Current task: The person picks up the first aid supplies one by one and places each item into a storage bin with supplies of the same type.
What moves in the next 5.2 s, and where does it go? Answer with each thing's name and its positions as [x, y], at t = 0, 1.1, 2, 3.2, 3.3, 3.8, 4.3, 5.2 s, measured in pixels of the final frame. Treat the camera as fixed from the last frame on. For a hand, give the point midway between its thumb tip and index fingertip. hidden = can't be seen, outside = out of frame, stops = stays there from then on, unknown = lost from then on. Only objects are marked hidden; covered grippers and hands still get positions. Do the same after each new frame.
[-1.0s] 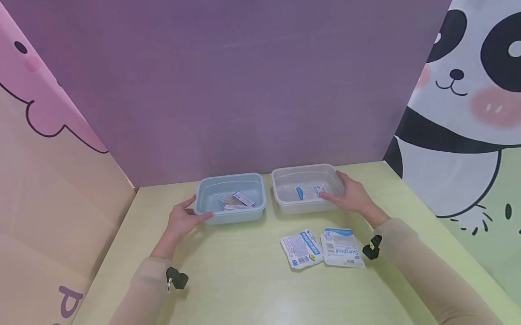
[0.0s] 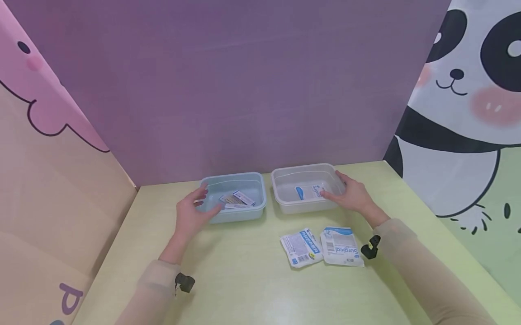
white gauze packet with blue stripe and yellow mark: [302, 248] [302, 248] [306, 249] [300, 234] [298, 230] [299, 195] [302, 187] [300, 181]
left hand: [226, 193] [305, 231] [316, 243] [307, 233] [306, 228] [305, 196] [309, 188] [307, 183]

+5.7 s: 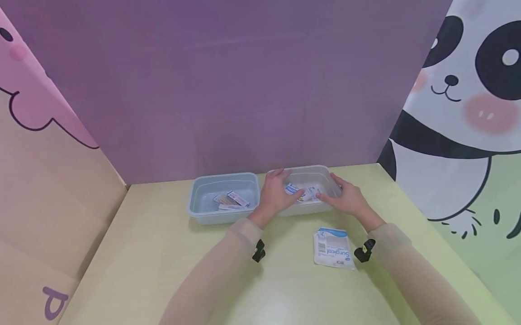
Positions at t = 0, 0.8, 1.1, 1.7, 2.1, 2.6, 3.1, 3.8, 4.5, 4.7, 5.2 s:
white and blue Surgical pad packet: [333, 248] [333, 248] [333, 248] [333, 248] [333, 248] [334, 248] [334, 247] [333, 247] [316, 218] [309, 209] [294, 188]
left hand: [306, 179] [323, 193] [327, 201] [339, 222] [341, 236] [340, 241] [337, 243] [339, 244] [322, 218] [315, 209] [300, 189]

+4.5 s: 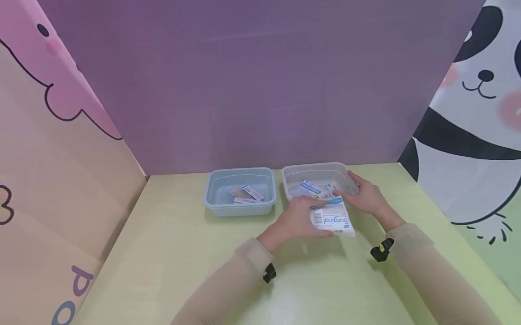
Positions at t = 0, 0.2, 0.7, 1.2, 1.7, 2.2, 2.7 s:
white and blue Surgical pad packet: [331, 217] [325, 207] [310, 185] [308, 182] [312, 181] [309, 187] [309, 187]
left hand: [338, 217] [331, 207] [315, 187] [314, 183] [318, 179] [320, 176] [316, 179]

